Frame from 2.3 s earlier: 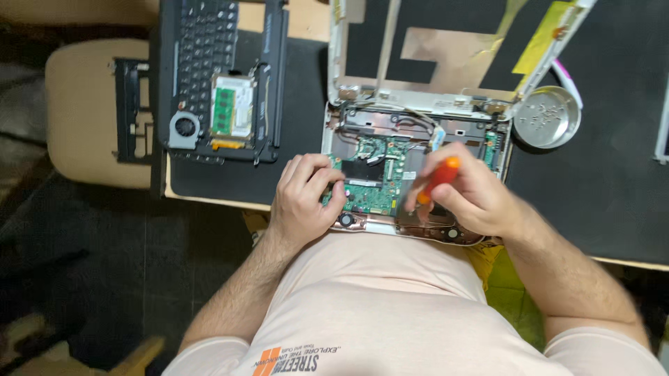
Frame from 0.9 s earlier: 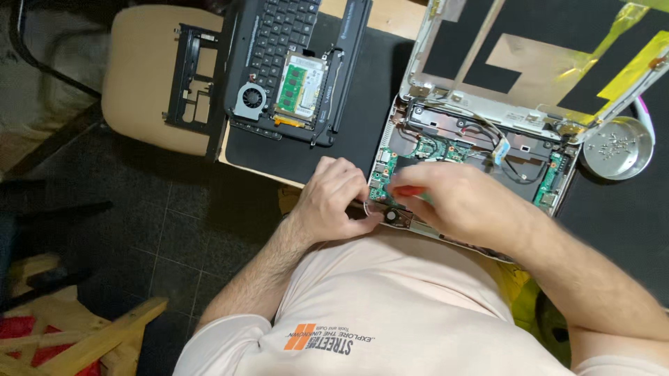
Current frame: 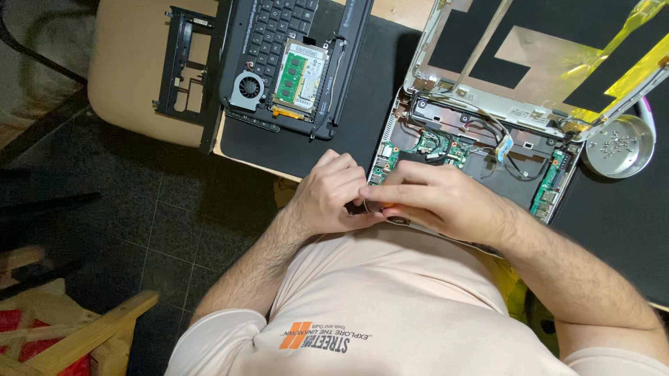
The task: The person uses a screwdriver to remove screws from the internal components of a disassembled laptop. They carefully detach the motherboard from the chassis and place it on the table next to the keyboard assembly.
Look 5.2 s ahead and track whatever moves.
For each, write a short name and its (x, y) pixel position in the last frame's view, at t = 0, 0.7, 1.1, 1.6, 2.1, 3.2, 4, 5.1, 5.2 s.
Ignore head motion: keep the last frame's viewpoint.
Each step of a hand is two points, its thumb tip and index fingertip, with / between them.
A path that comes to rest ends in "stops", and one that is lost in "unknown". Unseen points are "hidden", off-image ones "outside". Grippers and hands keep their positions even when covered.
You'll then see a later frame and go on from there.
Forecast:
orange-red screwdriver: (385, 205) (398, 198) (404, 202) (393, 189) (399, 193) (421, 174) outside (524, 204) (529, 205)
left hand: (390, 212)/(354, 203) (393, 215)/(353, 204) (393, 216)/(354, 205) (384, 202)/(356, 203) (377, 190)/(354, 199) (379, 195)/(359, 198) (412, 213)/(406, 169) (420, 211)/(403, 171) (418, 211)/(402, 173)
right hand: (387, 211)/(366, 197) (391, 215)/(378, 191) (389, 223)/(386, 203) (400, 185)/(371, 190) (388, 209)/(380, 188) (410, 180)/(398, 170) outside (480, 228)/(507, 222) (490, 229)/(511, 225)

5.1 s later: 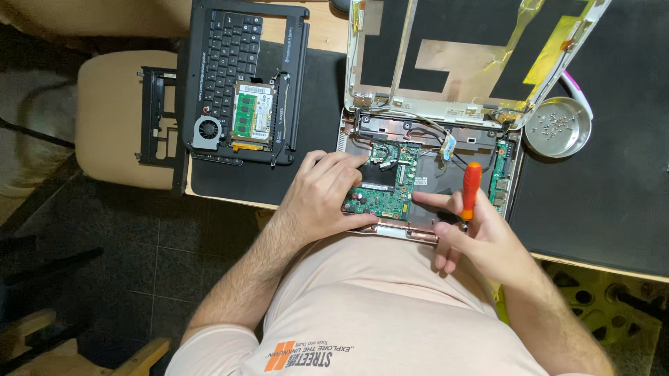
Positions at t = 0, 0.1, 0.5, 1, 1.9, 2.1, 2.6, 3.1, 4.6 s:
orange-red screwdriver: (469, 196) (470, 197) (474, 197) (462, 203) (387, 123) (387, 127) (374, 139) (384, 139) (384, 136)
left hand: (380, 218)/(354, 184) (379, 218)/(355, 185) (382, 217)/(356, 187) (380, 216)/(351, 187) (381, 216)/(366, 171) stops
right hand: (434, 225)/(458, 216) (439, 225)/(460, 218) (442, 228)/(453, 216) (426, 241)/(445, 225) (378, 134)/(379, 100) (379, 137)/(379, 111) (372, 138)/(362, 124) (378, 146)/(381, 133) (388, 134)/(371, 119)

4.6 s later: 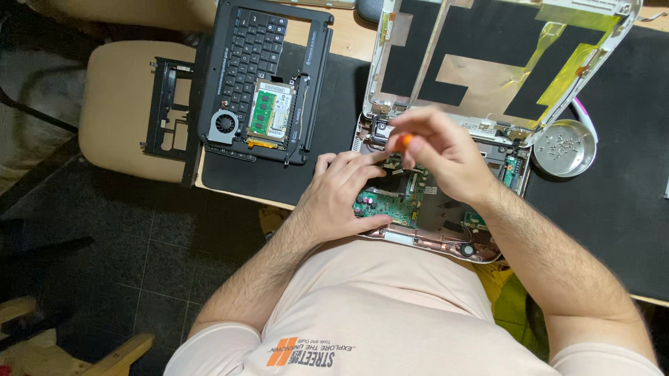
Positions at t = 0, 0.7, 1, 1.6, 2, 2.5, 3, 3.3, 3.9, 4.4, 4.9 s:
orange-red screwdriver: (403, 142) (409, 140) (415, 131) (414, 132) (412, 136) (418, 136) (619, 167) (652, 163) (477, 213) (488, 204) (485, 204)
left hand: (393, 219)/(384, 175) (393, 219)/(383, 174) (393, 220)/(384, 175) (393, 217)/(384, 174) (394, 218)/(383, 174) (395, 217)/(384, 175) (381, 232)/(385, 173) (380, 228)/(386, 175) (387, 227)/(384, 179) (389, 228)/(386, 181) (391, 231)/(381, 182)
right hand: (408, 141)/(392, 125) (399, 153)/(400, 121) (412, 133)/(406, 123) (412, 134)/(407, 124) (408, 140)/(403, 129) (414, 139)/(410, 129) (584, 155)/(620, 156) (617, 147)/(643, 156) (444, 227)/(461, 227) (476, 210)/(461, 225) (449, 198)/(451, 196)

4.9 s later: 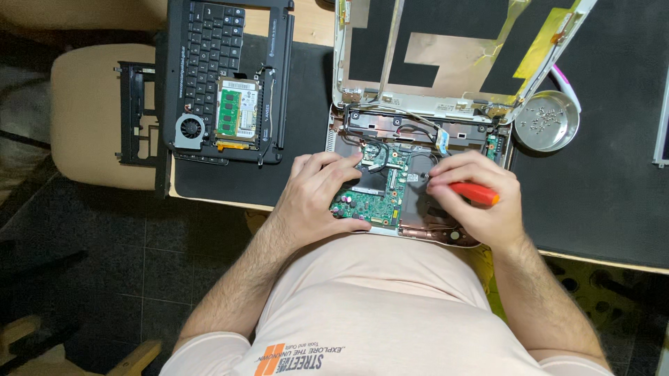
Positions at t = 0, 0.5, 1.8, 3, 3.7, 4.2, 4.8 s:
orange-red screwdriver: (467, 190) (453, 188) (462, 193) (466, 189) (439, 197) (416, 196) (429, 209)
green laptop motherboard: (368, 185) (368, 185) (369, 185) (387, 187) (366, 192) (323, 154) (224, 42)
left hand: (373, 226)/(359, 176) (373, 225)/(358, 176) (367, 225)/(340, 194) (321, 216)/(292, 145) (323, 191)/(328, 168) (264, 167)/(262, 142) (169, 35)/(166, 18)
right hand: (430, 187)/(431, 184) (424, 184)/(431, 183) (430, 188)/(439, 188) (429, 196)/(422, 184) (405, 192)/(397, 180) (397, 192)/(388, 169) (405, 205)/(397, 195)

